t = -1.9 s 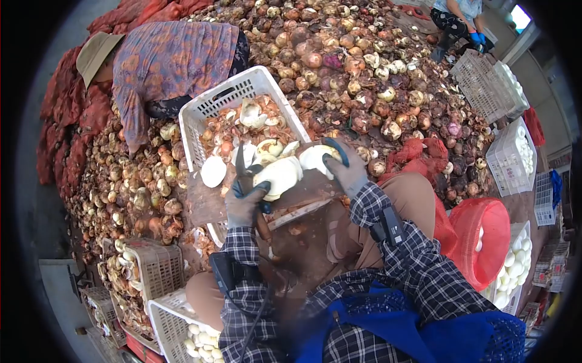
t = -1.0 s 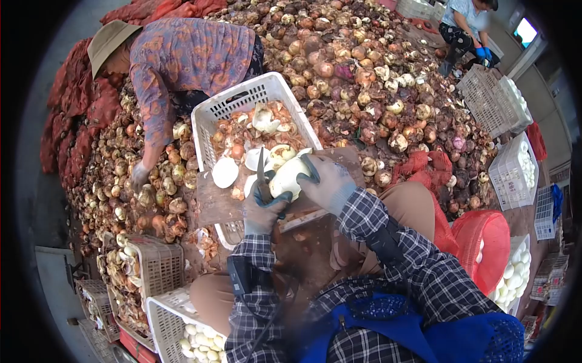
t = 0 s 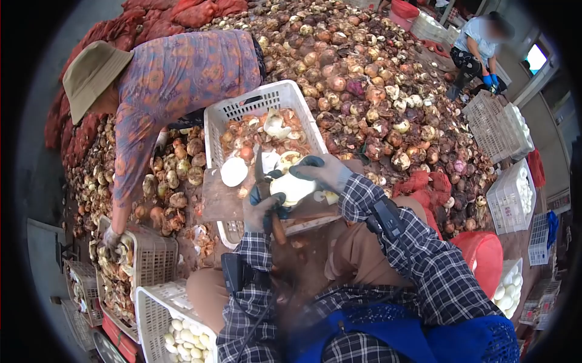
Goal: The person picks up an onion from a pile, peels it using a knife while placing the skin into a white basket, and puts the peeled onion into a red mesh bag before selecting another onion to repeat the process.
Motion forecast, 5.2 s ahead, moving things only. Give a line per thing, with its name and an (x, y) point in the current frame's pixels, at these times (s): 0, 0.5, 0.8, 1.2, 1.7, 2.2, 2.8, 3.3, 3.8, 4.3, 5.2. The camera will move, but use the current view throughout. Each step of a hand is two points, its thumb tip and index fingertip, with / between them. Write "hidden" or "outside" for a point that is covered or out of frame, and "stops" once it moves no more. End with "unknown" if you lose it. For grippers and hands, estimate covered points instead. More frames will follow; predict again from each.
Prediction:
knife with wooden handle: (264, 189) (268, 183) (259, 190) (244, 187) (256, 182) (273, 204) (298, 210) (264, 191) (283, 197) (286, 224) (312, 203)
large white onion: (293, 186) (298, 178) (313, 163) (323, 150) (294, 175) (335, 178) (333, 182) (341, 190) (389, 206) (488, 258) hidden
greenish white onion: (327, 195) (327, 195) (327, 195) (327, 195) (327, 195) (327, 195) (327, 195) (327, 195) (327, 195) (327, 195) (338, 179)
thick white onion peel: hidden hidden (282, 182) (276, 167) (272, 165) stops
left hand: (279, 196)/(277, 179) (289, 189)/(280, 170) (270, 190)/(268, 182) (256, 180)/(252, 173) (263, 186)/(268, 175) (280, 203)/(274, 181) (294, 223)/(285, 189) (293, 207)/(278, 176) (304, 196)/(298, 184) (293, 230)/(295, 224) (320, 213)/(314, 205)
right hand: (292, 172)/(294, 170) (305, 165)/(301, 165) (320, 141)/(304, 149) (340, 130)/(311, 136) (297, 209)/(296, 144) (357, 166)/(320, 158) (348, 192)/(330, 152) (330, 234)/(339, 145) (372, 243)/(398, 153) (479, 254)/(493, 253) (334, 194)/(356, 173)

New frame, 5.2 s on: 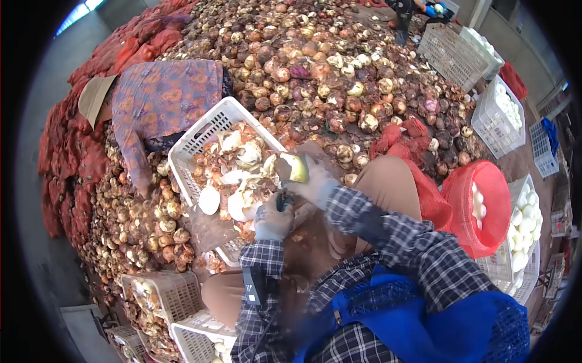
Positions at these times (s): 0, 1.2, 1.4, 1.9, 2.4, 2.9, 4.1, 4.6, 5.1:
knife with wooden handle: (281, 198) (273, 202) (276, 201) (269, 206) (245, 240) (259, 206) (263, 209) (247, 232) (257, 186)
greenish white onion: (294, 168) (285, 180) (284, 182) (289, 182) (276, 140) (267, 178) (290, 190) (481, 136) (489, 204)
left hand: (290, 205)/(284, 198) (277, 210)/(268, 200) (280, 209)/(270, 198) (274, 213)/(272, 207) (232, 209)/(254, 209) (269, 222)/(257, 199) (256, 211)/(246, 186) (246, 220)/(248, 222) (260, 192)/(258, 176)
right hand: (293, 183)/(308, 156) (295, 180)/(294, 163) (296, 181)/(293, 163) (298, 176)/(292, 166) (279, 136)/(277, 126) (267, 212)/(239, 156) (300, 192)/(272, 177) (475, 132)/(477, 127) (482, 202)/(492, 201)

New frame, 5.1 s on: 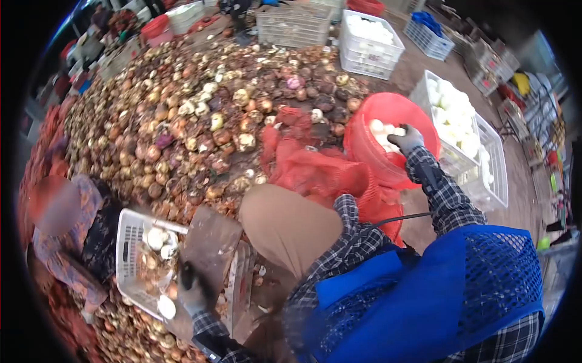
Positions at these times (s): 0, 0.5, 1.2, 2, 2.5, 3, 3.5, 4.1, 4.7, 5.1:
knife with wooden handle: (188, 275) (183, 307) (180, 298) (173, 293) (178, 301) (184, 305) (178, 297) (182, 301) (182, 308) (180, 309)
yellow unpeeled onion: (216, 122) (216, 122) (216, 122) (216, 122) (216, 122) (216, 122) (216, 122) (216, 122) (216, 119) (206, 143)
reddish brown unpeeled onion: hidden (217, 152) (217, 152) (217, 152) (217, 152) (217, 152) (216, 158) (215, 164) (214, 173) (214, 173)
left hand: (194, 278)/(183, 266) (170, 301)/(167, 306) (176, 288)/(174, 285) (176, 283)/(174, 284) (182, 289)/(165, 294) (189, 297)/(177, 299) (180, 289)/(173, 290) (181, 295)/(175, 295) (188, 302)/(176, 303) (187, 301)/(179, 306)
right hand: (390, 136)/(401, 126) (324, 142)/(328, 120) (316, 220)/(304, 211) (211, 151)/(206, 146) (210, 156)/(200, 148) (229, 157)/(221, 148) (226, 173)/(212, 166) (217, 167)/(222, 154) (212, 122)/(217, 108) (216, 146)/(208, 137)

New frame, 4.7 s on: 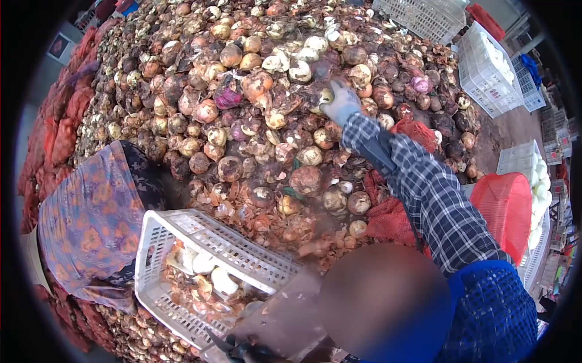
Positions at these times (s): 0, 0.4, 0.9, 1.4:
knife with wooden handle: (232, 349) (228, 349) (228, 352) (218, 342)
yellow unpeeled onion: (325, 97) (303, 130) (313, 155) (343, 164)
right hand: (323, 103)/(333, 82) (325, 148)/(315, 127) (320, 168)/(313, 137) (347, 175)/(346, 147)

